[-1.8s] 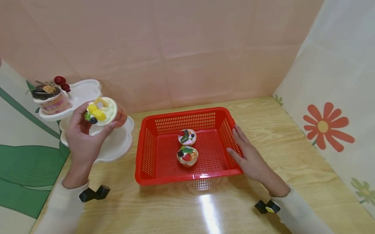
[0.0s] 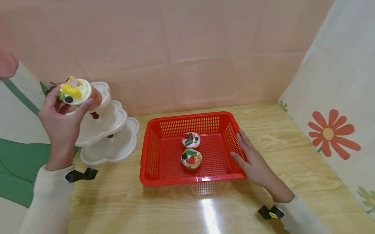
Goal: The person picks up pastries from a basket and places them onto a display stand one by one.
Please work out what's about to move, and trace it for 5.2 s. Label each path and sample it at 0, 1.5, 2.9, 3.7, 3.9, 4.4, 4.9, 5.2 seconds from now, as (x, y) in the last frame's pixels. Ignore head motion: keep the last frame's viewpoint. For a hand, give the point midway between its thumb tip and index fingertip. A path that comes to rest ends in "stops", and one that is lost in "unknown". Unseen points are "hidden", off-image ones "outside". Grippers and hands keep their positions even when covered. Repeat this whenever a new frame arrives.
pink layered cake with yellow fruit topping: (79, 94) (89, 89) (89, 91) stops
left hand: (87, 91) (94, 86) (95, 85) (91, 87) (89, 87) (87, 91) (87, 93) (85, 94)

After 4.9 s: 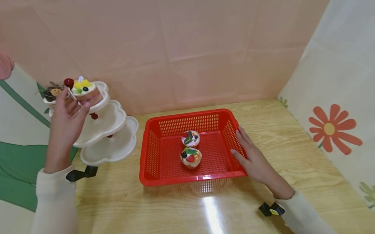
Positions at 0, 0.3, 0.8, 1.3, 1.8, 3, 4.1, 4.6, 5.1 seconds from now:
left hand: (83, 94) (81, 94) (97, 99) (110, 107) (121, 110) (156, 127) (181, 140) (188, 145) (194, 148)

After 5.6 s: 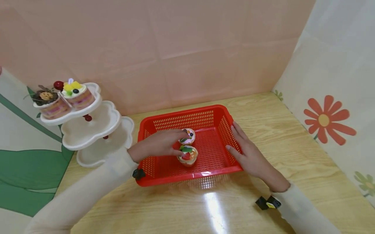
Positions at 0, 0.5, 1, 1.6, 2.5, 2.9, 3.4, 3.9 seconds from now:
cupcake with strawberry, orange and green leaf: (187, 155) (187, 155) (187, 155) (189, 158) (190, 159) (191, 159) stops
left hand: (194, 148) (194, 153) (196, 158) (197, 160) (198, 162) (198, 162) (200, 163) (201, 164)

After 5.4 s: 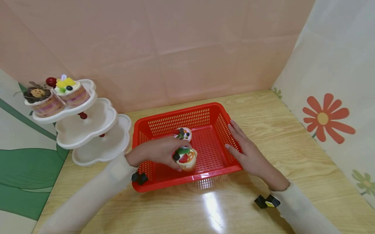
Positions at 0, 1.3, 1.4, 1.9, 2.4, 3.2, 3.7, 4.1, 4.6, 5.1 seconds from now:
cupcake with strawberry, orange and green leaf: (186, 158) (189, 163) (189, 163) (190, 164) (187, 154) (172, 142) (157, 144) (149, 144) (135, 143) (122, 144)
left hand: (193, 162) (198, 168) (199, 167) (198, 169) (197, 158) (182, 145) (168, 146) (159, 146) (145, 145) (132, 143)

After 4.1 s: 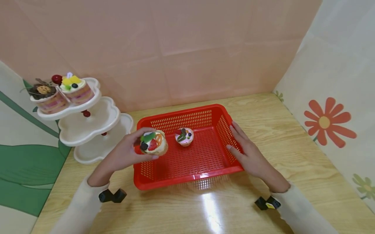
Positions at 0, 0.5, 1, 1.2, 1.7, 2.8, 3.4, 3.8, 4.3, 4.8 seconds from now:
cupcake with strawberry, orange and green leaf: (153, 143) (139, 143) (126, 143) (118, 142) (101, 142) (71, 132) (70, 129) (72, 128) (75, 127) (75, 126)
left hand: (164, 145) (149, 144) (136, 142) (129, 140) (111, 141) (81, 130) (78, 128) (83, 128) (82, 124) (78, 125)

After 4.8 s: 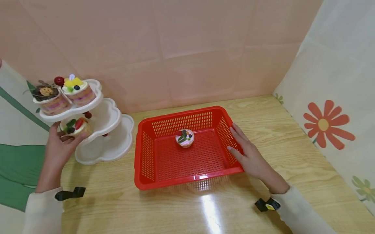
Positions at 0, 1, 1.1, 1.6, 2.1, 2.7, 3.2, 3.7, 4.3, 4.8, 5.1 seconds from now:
left hand: (79, 126) (73, 133) (73, 133) (64, 139) (106, 142) (148, 142) (163, 136) (173, 122) (182, 114) (191, 126) (190, 130)

